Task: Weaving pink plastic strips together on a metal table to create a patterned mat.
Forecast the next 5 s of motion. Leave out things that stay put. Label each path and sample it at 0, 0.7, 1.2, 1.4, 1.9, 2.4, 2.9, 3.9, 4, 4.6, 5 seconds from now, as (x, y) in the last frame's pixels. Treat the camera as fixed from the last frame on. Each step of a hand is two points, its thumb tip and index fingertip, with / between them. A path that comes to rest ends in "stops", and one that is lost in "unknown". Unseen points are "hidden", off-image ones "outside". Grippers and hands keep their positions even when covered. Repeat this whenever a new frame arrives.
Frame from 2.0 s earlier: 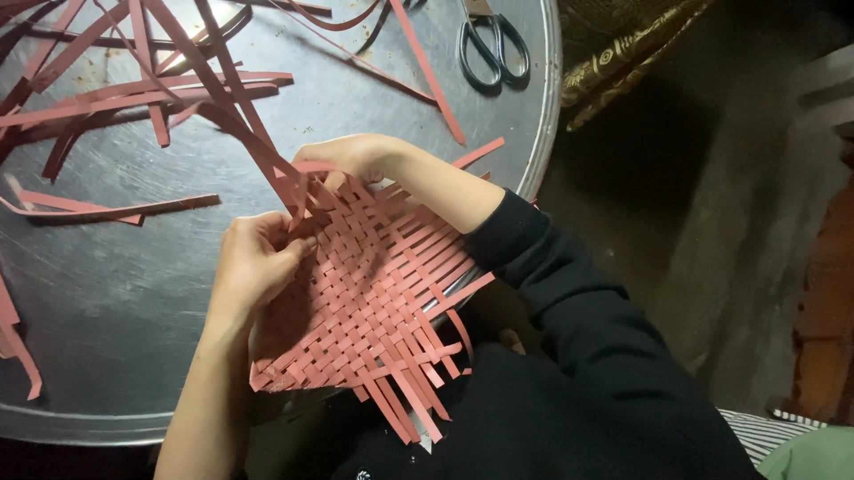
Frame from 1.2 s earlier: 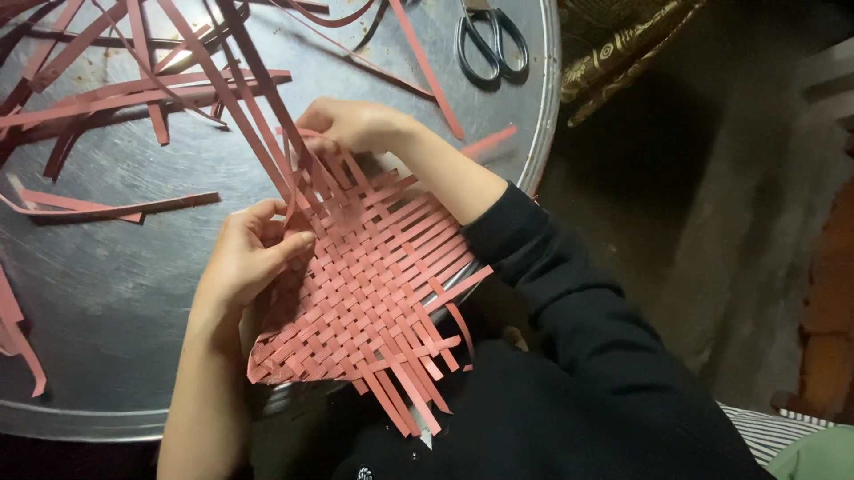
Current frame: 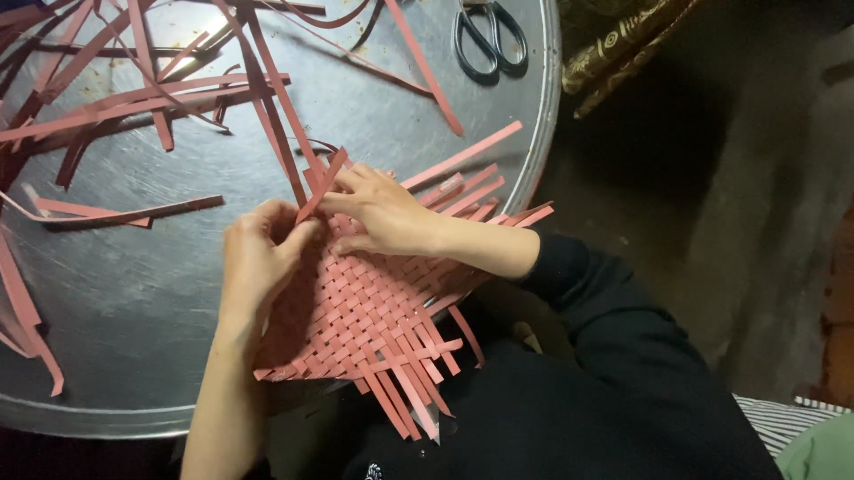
left hand: (326, 228)/(311, 220) (311, 222)/(313, 209) (306, 223)/(298, 205) (312, 222)/(304, 208) (303, 228)/(315, 207) (300, 226)/(306, 219) (302, 211)/(292, 210) (309, 230)/(305, 215) (309, 231)/(305, 219) (310, 229)/(272, 197) (341, 221)/(320, 216)
right hand: (336, 253)/(323, 213) (336, 250)/(315, 218) (320, 217)/(314, 213) (325, 216)/(314, 219) (321, 216)/(321, 215) (324, 212)/(324, 209) (319, 216)/(320, 205) (317, 218)/(323, 199) (318, 217)/(322, 200) (317, 221)/(324, 209) (344, 195)/(332, 188)

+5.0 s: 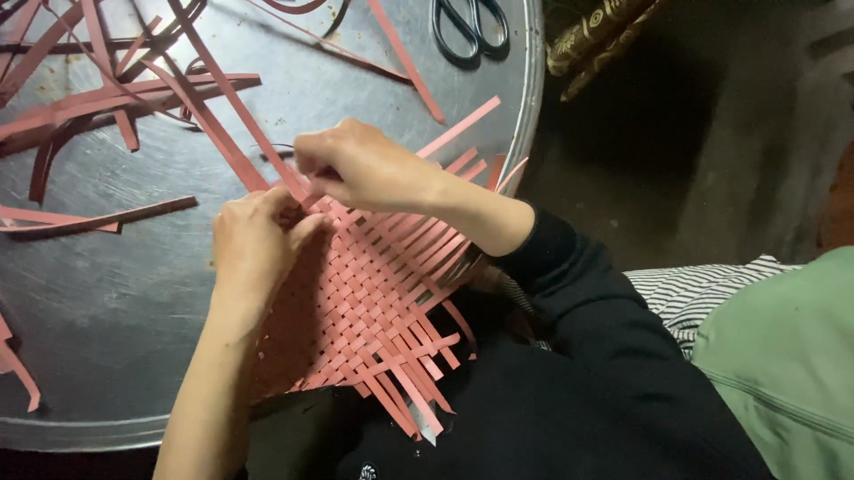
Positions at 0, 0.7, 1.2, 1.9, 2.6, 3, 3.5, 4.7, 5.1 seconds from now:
left hand: (321, 219)/(299, 215) (295, 207)/(297, 209) (303, 211)/(303, 205) (302, 218)/(298, 215) (309, 209)/(305, 204) (313, 207)/(316, 199) (318, 208)/(316, 199) (337, 214)/(330, 196) (322, 193)/(319, 192)
right hand: (320, 189)/(305, 183) (284, 171)/(279, 137) (317, 213)/(302, 214) (326, 214)/(322, 190) (337, 180)/(295, 159) (332, 196)/(318, 193) (332, 208)/(321, 212) (344, 202)/(316, 169) (340, 171)/(323, 158)

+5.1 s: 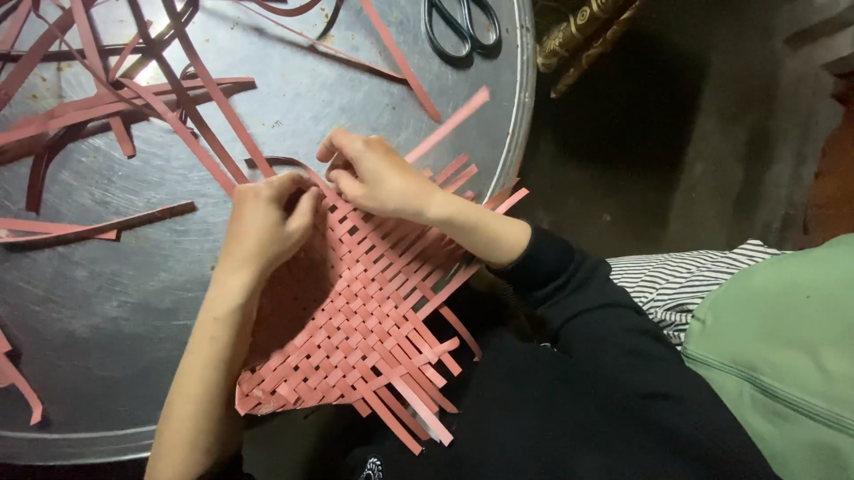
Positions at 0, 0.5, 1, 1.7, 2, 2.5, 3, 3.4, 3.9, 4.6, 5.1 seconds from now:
left hand: (318, 195)/(315, 193) (308, 191)/(318, 185) (298, 190)/(316, 185) (330, 217)/(319, 182) (334, 220)/(325, 189) (314, 220)/(313, 198) (265, 239)/(256, 235) (272, 252)/(259, 224) (278, 252)/(268, 226) (284, 263)/(247, 218) (313, 267)/(280, 236)
right hand: (335, 172)/(318, 160) (330, 195)/(324, 188) (334, 193)/(324, 173) (368, 213)/(355, 204) (363, 227)/(345, 219) (317, 216)/(303, 190) (329, 208)/(267, 218) (315, 245)/(268, 218) (319, 244)/(270, 221) (303, 242)/(303, 206) (300, 243)/(297, 202)

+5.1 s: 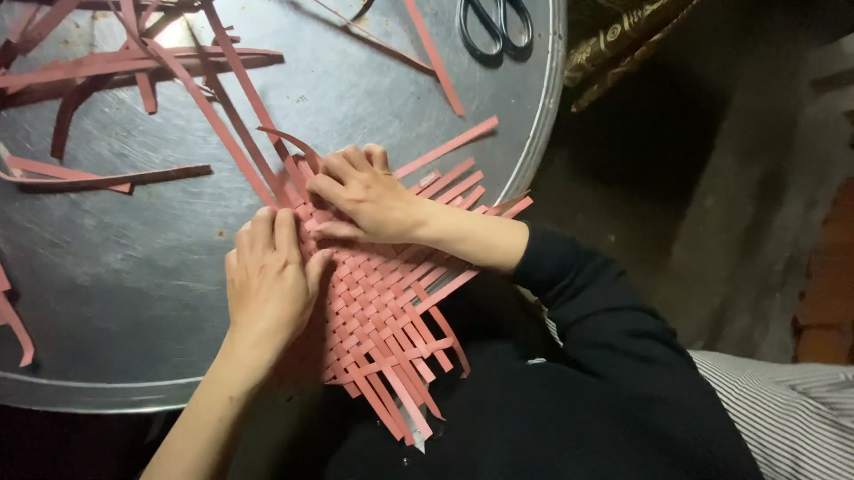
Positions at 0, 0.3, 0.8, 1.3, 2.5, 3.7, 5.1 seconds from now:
left hand: (323, 255)/(295, 222) (334, 258)/(285, 220) (335, 255)/(283, 226) (340, 254)/(288, 229) (319, 249)/(296, 215) (303, 227)/(289, 212) (289, 230)/(287, 216)
right hand: (314, 231)/(316, 191) (310, 248)/(326, 196) (306, 249)/(331, 195) (309, 252)/(325, 200) (312, 245)/(327, 199) (309, 241)/(330, 197) (300, 219)/(307, 202)

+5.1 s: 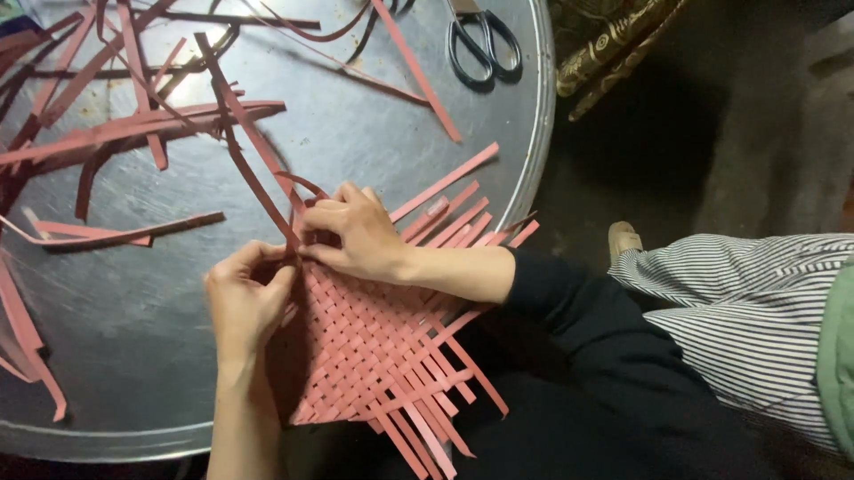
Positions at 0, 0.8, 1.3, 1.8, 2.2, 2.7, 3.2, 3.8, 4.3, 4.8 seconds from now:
left hand: (293, 266)/(289, 252) (283, 236)/(291, 236) (290, 258)/(295, 245) (307, 255)/(297, 253) (304, 254)/(294, 257) (292, 263)/(295, 250) (296, 246)/(285, 247) (305, 259)/(298, 263) (302, 240)/(294, 259) (300, 238)/(289, 255)
right hand: (303, 254)/(308, 237) (301, 248)/(307, 241) (301, 250)/(313, 245) (309, 251)/(295, 230) (312, 249)/(289, 221) (311, 250)/(295, 230) (321, 249)/(304, 230) (329, 237)/(304, 234) (317, 207)/(336, 201) (308, 218)/(330, 219)

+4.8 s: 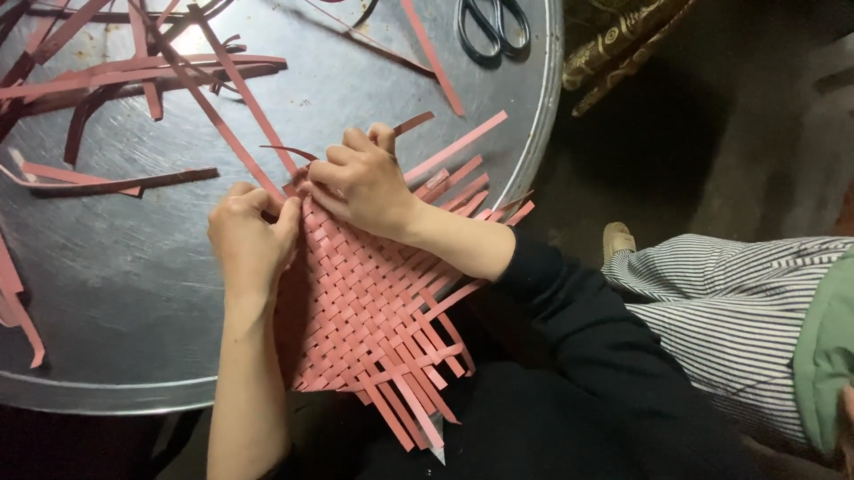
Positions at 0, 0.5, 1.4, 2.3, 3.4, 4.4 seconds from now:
left hand: (294, 204)/(281, 220) (299, 211)/(295, 203) (318, 224)/(305, 203) (303, 197)/(296, 207) (310, 204)/(304, 200) (335, 219)/(309, 200)
right hand: (303, 179)/(325, 183) (324, 211)/(321, 177) (322, 225)/(324, 189) (326, 188)/(314, 188) (326, 197)/(324, 209) (334, 213)/(329, 178)

